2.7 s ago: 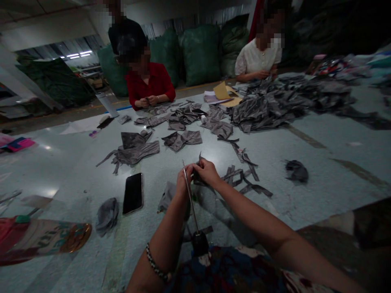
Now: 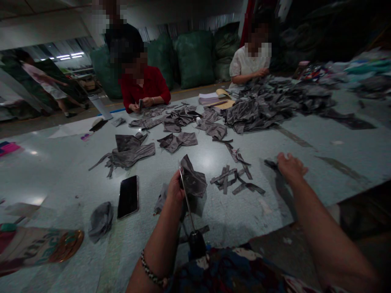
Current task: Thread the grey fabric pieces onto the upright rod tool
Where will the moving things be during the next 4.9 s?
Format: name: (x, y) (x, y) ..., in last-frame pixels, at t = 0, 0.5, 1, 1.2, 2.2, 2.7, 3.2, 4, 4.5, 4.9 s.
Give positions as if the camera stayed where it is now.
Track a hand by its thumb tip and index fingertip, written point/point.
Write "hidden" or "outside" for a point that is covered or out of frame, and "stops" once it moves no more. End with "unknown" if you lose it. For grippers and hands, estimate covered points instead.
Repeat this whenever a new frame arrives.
grey fabric piece: (193, 179) (198, 169) (200, 172) (201, 175) (195, 176) (191, 167) (192, 158) (186, 157) (181, 161) (175, 161)
left hand: (186, 169)/(189, 170) (194, 165)/(194, 162) (198, 170)/(195, 164) (197, 168)/(198, 167) (190, 164)/(190, 167) (186, 160)/(187, 163) (191, 161)/(192, 163) (182, 157)/(180, 153) (178, 167)/(176, 165) (179, 170)/(177, 168)

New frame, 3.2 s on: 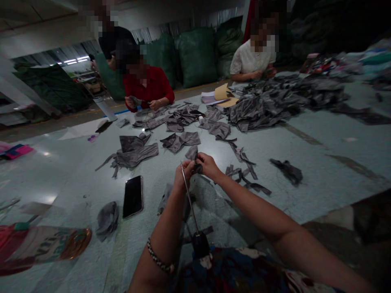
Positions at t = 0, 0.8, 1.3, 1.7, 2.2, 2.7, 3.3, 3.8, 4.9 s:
grey fabric piece: (194, 159) (188, 158) (182, 162) (177, 162) (179, 160) (180, 167) (184, 170) (183, 172) (187, 181)
left hand: (193, 161)/(194, 163) (184, 157)/(182, 153) (180, 167)/(178, 165) (181, 170)/(179, 169) (174, 165)/(175, 162) (179, 175)/(179, 174) (178, 178)/(178, 177) (182, 171)/(187, 168) (190, 188)/(193, 184)
right hand: (195, 160)/(196, 162) (191, 153)/(189, 152) (185, 165)/(182, 164) (183, 167)/(177, 166) (184, 176)/(175, 172) (184, 175)/(179, 169) (184, 183)/(178, 178) (187, 195)/(180, 192) (199, 173)/(194, 166)

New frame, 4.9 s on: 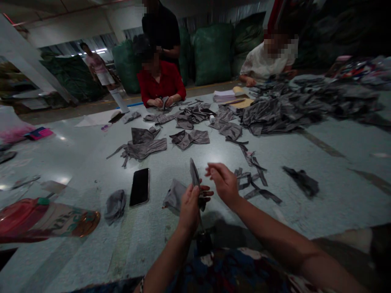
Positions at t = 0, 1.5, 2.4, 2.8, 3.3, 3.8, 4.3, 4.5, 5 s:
grey fabric piece: (196, 179) (197, 170) (194, 171) (199, 166) (198, 173) (200, 167) (198, 179) (199, 178) (199, 174)
left hand: (199, 187)/(201, 183) (192, 174)/(193, 172) (196, 173)/(190, 168) (196, 166)/(191, 174) (197, 167)/(191, 174) (197, 159)/(196, 168) (199, 165)/(198, 173) (197, 163)/(196, 174) (195, 161)/(194, 173)
right hand: (210, 173)/(205, 166) (191, 161)/(192, 166) (200, 160)/(198, 169) (194, 151)/(199, 162) (200, 156)/(201, 167) (197, 156)/(200, 166) (200, 163)/(198, 174) stops

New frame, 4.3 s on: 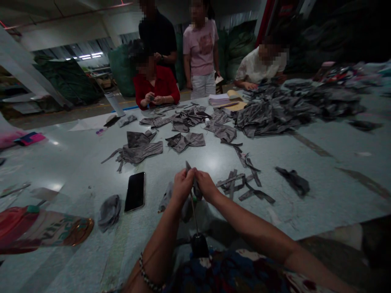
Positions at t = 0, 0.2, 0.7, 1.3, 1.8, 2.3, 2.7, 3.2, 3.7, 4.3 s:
left hand: (194, 167)/(193, 175) (192, 165)/(191, 175) (190, 163)/(188, 175) (190, 169)/(190, 180) (182, 176)/(184, 186) (181, 169)/(184, 168) (188, 163)/(190, 164) (188, 163)/(191, 166) (189, 165)/(192, 167) (189, 167)/(191, 167)
right hand: (194, 165)/(193, 176) (194, 166)/(191, 177) (194, 165)/(193, 178) (195, 173)/(195, 183) (189, 161)/(191, 165) (189, 169)/(193, 178) stops

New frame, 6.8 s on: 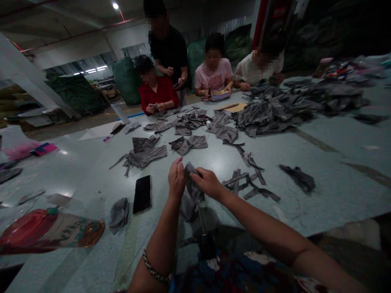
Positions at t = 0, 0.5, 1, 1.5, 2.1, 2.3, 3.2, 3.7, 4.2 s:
grey fabric piece: (192, 182) (192, 181) (193, 184) (191, 186) (194, 187) (193, 191) stops
left hand: (182, 166)/(184, 162) (185, 167)/(187, 171) (189, 171)/(191, 175) (189, 172)/(189, 168) (190, 166)/(195, 167) (192, 167)/(195, 167) (191, 166)/(195, 168) (191, 165)/(192, 175) (193, 165)/(192, 172)
right hand: (192, 175)/(194, 180) (193, 172)/(195, 178) (196, 179)/(199, 188) (191, 173)/(193, 181) (193, 173)/(193, 182) (194, 175)/(193, 183) stops

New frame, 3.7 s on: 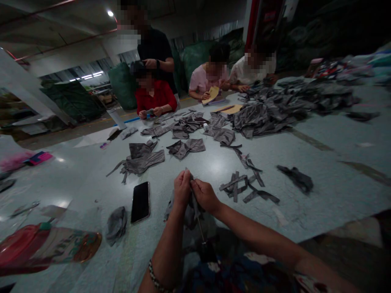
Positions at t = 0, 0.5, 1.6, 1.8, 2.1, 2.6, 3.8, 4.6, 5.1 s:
grey fabric piece: (192, 199) (194, 199) (186, 194) (188, 189) (188, 190) (192, 192) stops
left hand: (189, 172)/(190, 182) (190, 171)/(190, 179) (176, 188)/(176, 187) (179, 173)/(180, 171) (188, 169)/(189, 173) stops
right hand: (193, 183)/(194, 192) (194, 182)/(195, 191) (191, 183)/(194, 193) (193, 183)/(196, 194) (191, 177)/(193, 184) stops

